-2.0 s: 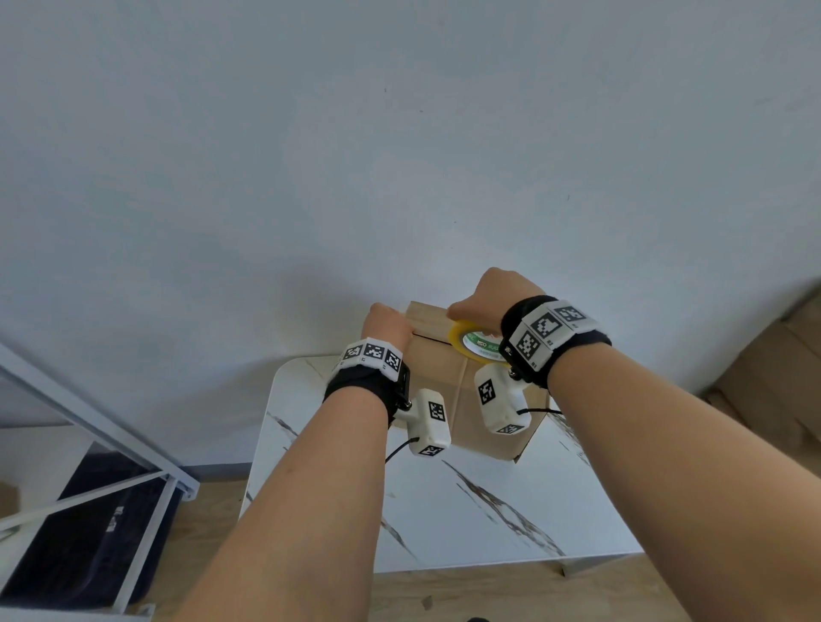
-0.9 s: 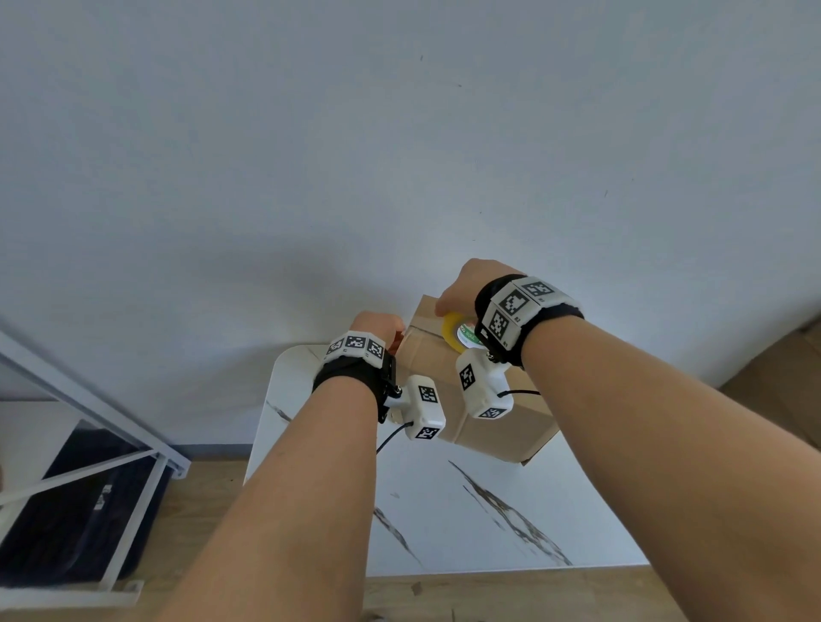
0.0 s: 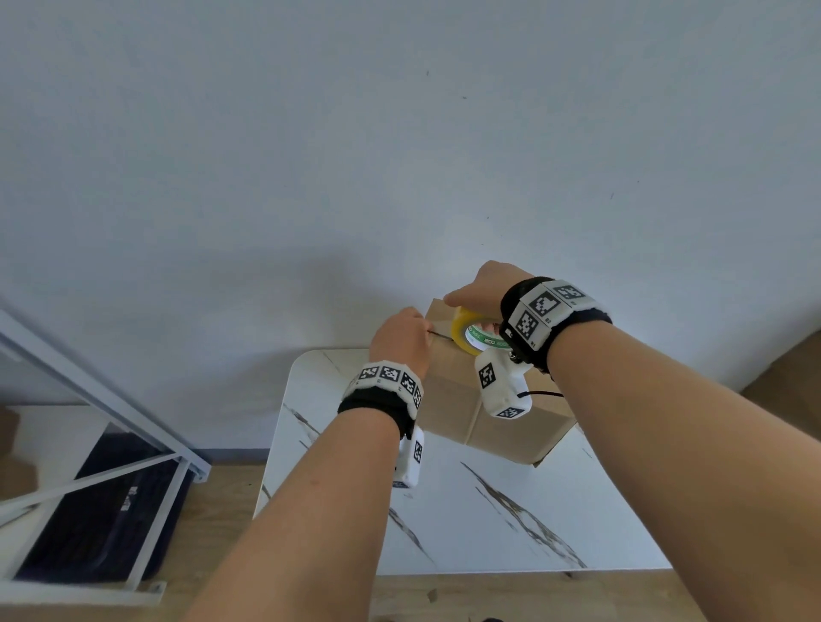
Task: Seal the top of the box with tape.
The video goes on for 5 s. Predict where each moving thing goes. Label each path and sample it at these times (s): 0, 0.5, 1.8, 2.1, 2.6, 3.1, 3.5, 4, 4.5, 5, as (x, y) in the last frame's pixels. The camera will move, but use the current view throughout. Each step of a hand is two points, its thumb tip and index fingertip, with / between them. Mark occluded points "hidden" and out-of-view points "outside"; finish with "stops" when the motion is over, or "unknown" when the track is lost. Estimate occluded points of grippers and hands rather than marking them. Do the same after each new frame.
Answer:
brown cardboard box: (477, 385) (477, 385) (477, 385) (477, 385) (477, 385) (477, 385) (477, 385) (477, 385) (455, 371) (442, 372)
yellow tape roll: (484, 333) (517, 342) (607, 372) (637, 390) (646, 423) (636, 426) (632, 425) (627, 423) (597, 409) (583, 395)
left hand: (419, 333)/(432, 328) (426, 356)/(430, 325) (443, 367)/(453, 322) (444, 374)/(455, 325) (447, 375)/(458, 327) (499, 354)/(482, 324) (522, 374)/(508, 344) (554, 388)/(561, 368) (548, 362)/(535, 345) (541, 350)/(521, 328)
right hand: (447, 299)/(476, 307) (494, 300)/(531, 328) (573, 338)/(611, 341) (605, 347)/(636, 363) (611, 384)/(651, 395) (599, 385)/(638, 402) (596, 383)/(636, 400) (587, 384)/(627, 411) (581, 371)/(594, 385) (579, 378)/(577, 377)

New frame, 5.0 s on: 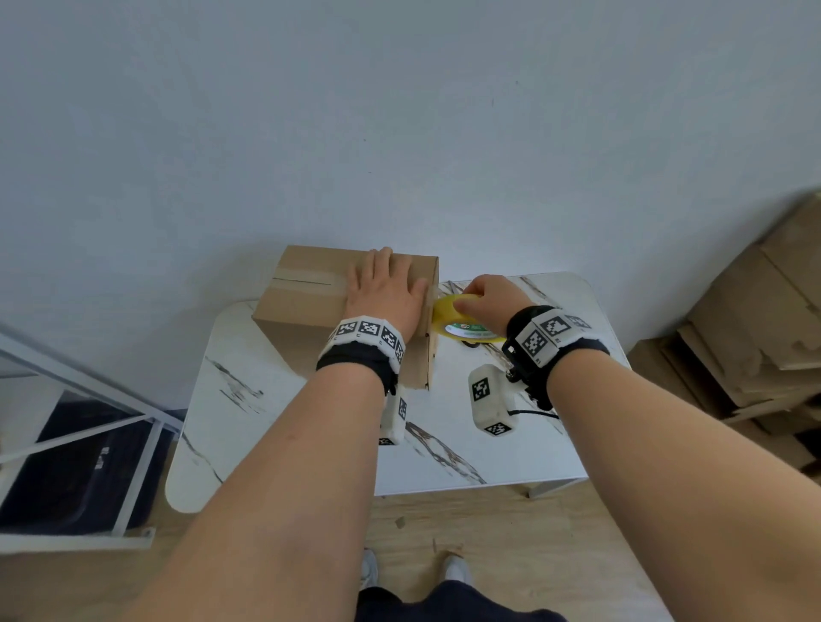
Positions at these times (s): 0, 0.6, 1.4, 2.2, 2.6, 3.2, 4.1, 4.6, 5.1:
brown cardboard box: (346, 312) (343, 314) (328, 317) stops
yellow tape roll: (467, 321) (468, 319) (449, 287) stops
black-handled scissors: (472, 342) (469, 332) (467, 321) (469, 341) (482, 319) (474, 305) (462, 314) stops
left hand: (420, 277)/(407, 257) (436, 289)/(399, 250) (410, 269)/(376, 248) (410, 266)/(374, 244) (383, 258)/(370, 244) (392, 268)/(380, 267) (391, 264)/(381, 268) (394, 260)/(407, 243) (462, 293)/(434, 274)
right hand: (460, 303)/(463, 303) (518, 297)/(497, 291) (477, 333)/(475, 330) (467, 351)/(479, 364) (471, 342)/(480, 348) (461, 328)/(464, 336) (452, 293)/(458, 326) (445, 298)/(460, 329) (450, 302)/(460, 330)

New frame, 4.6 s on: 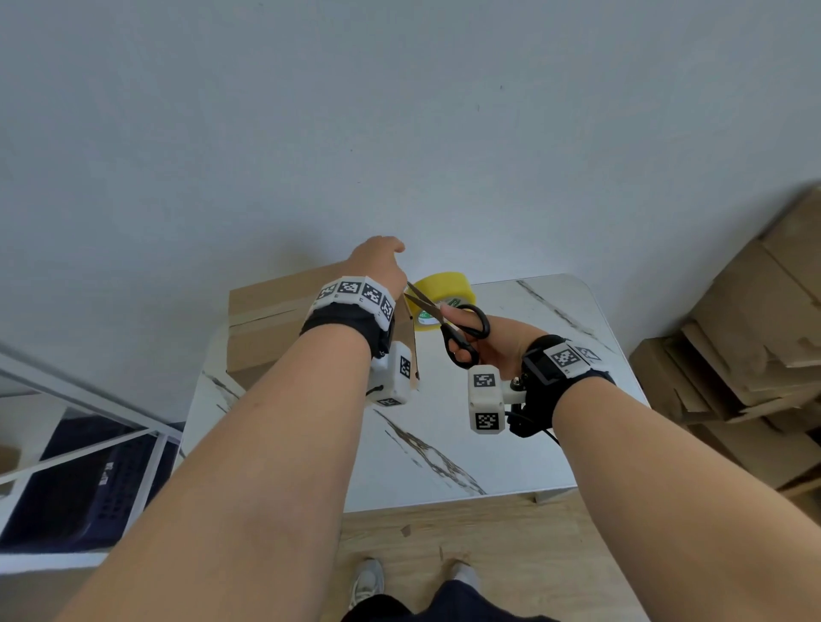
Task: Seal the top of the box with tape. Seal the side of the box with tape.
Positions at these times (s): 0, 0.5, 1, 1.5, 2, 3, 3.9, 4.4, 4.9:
yellow tape roll: (441, 299) (442, 297) (440, 292) (439, 287) (437, 285) (440, 312) (468, 301) (475, 272) (480, 278)
black-handled scissors: (448, 323) (450, 321) (449, 323) (492, 373) (491, 376) hidden (496, 380) stops
left hand: (384, 271)/(397, 252) (453, 301)/(426, 283) (452, 296)/(415, 270) (441, 282)/(422, 278) (437, 280)/(420, 282) (396, 281)/(389, 255) (386, 267)/(386, 251) (467, 268)/(447, 238) (453, 255)/(454, 275)
right hand: (436, 308)/(452, 339) (441, 312)/(452, 340) (442, 323)/(459, 342) (474, 372)/(503, 386) (504, 390)/(507, 384) (450, 318)/(460, 294) (466, 322)/(488, 306) (470, 309)/(496, 284) (472, 311)/(498, 287)

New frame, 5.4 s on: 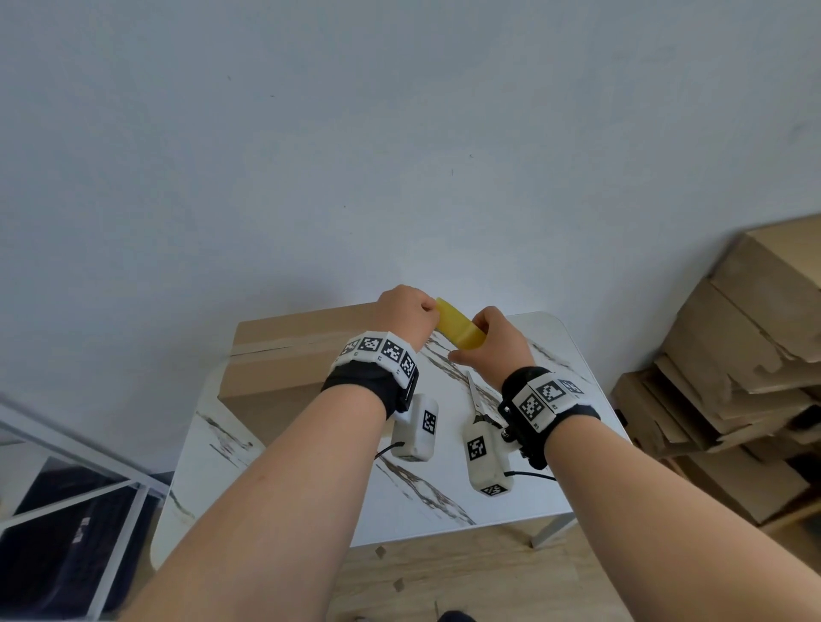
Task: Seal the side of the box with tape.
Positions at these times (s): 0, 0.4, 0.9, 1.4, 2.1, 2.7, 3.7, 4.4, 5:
yellow tape roll: (458, 324) (459, 321) (457, 317) (456, 314) (461, 307) (462, 315) (467, 308) (465, 324) (470, 375)
left hand: (430, 307)/(438, 302) (436, 305)/(429, 291) (417, 297)/(424, 305) (420, 292)/(422, 301) (435, 280)/(443, 275) (429, 277)/(433, 276) (443, 289)/(445, 285) (435, 298)/(443, 305) (429, 304)/(433, 312)
right hand: (451, 355)/(472, 332) (452, 350)/(474, 329) (452, 345)/(472, 322) (449, 345)/(470, 323) (456, 335)/(477, 314) (449, 341)/(472, 320) (459, 336)/(481, 316) (448, 348)/(475, 342) (456, 324)/(457, 316)

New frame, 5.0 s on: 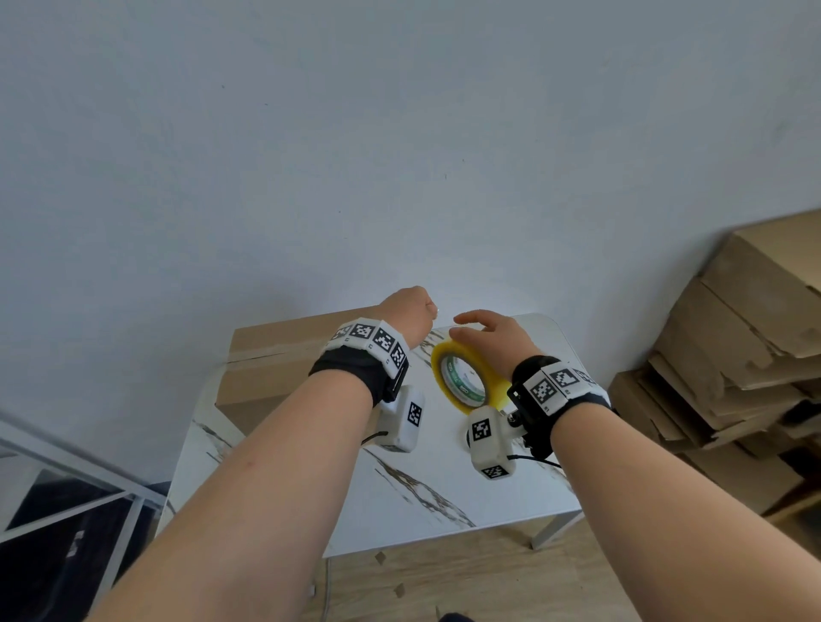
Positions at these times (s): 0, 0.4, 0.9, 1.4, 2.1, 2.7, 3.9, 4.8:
yellow tape roll: (467, 377) (469, 382) (443, 385) (444, 376) (440, 374) (447, 363) (437, 383) (431, 386)
left hand: (425, 308)/(429, 315) (426, 307)/(426, 316) (364, 380)/(358, 306) (382, 360)/(353, 304) (405, 304)/(402, 306) (392, 286)/(381, 304) (359, 278)/(338, 287) (364, 288)/(344, 291)
right hand: (452, 327)/(453, 319) (454, 341)/(452, 343) (436, 347)/(447, 363) (437, 330)/(451, 340) (429, 320)/(443, 333) (441, 324)/(450, 346) (415, 338)/(447, 366) (410, 342)/(439, 370)

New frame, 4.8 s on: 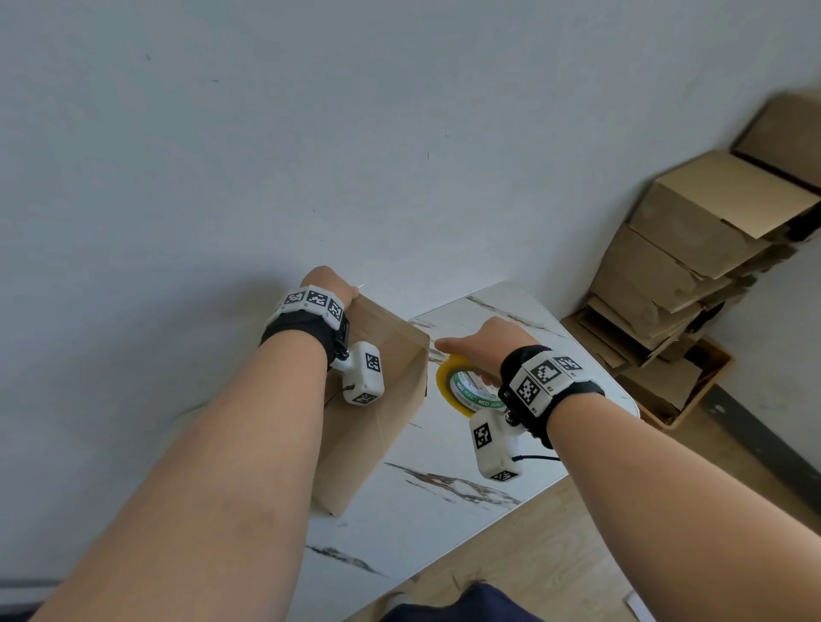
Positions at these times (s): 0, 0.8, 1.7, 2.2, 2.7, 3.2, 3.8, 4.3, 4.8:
brown cardboard box: (351, 394) (351, 394) (351, 394) (351, 394) (351, 394) (351, 394) (360, 406) (360, 410) (376, 421)
yellow tape roll: (472, 385) (468, 384) (473, 388) (470, 388) (471, 390) (472, 387) (449, 356) (442, 354) (444, 337)
left hand: (355, 293)/(338, 302) (349, 273)/(347, 293) (354, 302)/(364, 291) (373, 310)/(385, 307) (406, 323)/(417, 322) (417, 334)/(429, 332) (413, 319)/(414, 315) (408, 323)/(417, 321) (401, 320)/(408, 321)
right hand: (437, 344)/(474, 367) (432, 344)/(470, 367) (436, 349)/(474, 371) (434, 347)/(473, 371) (436, 348)/(474, 372) (441, 345)/(476, 370) (430, 336)/(456, 348) (426, 331)/(448, 346) (487, 342)/(484, 336)

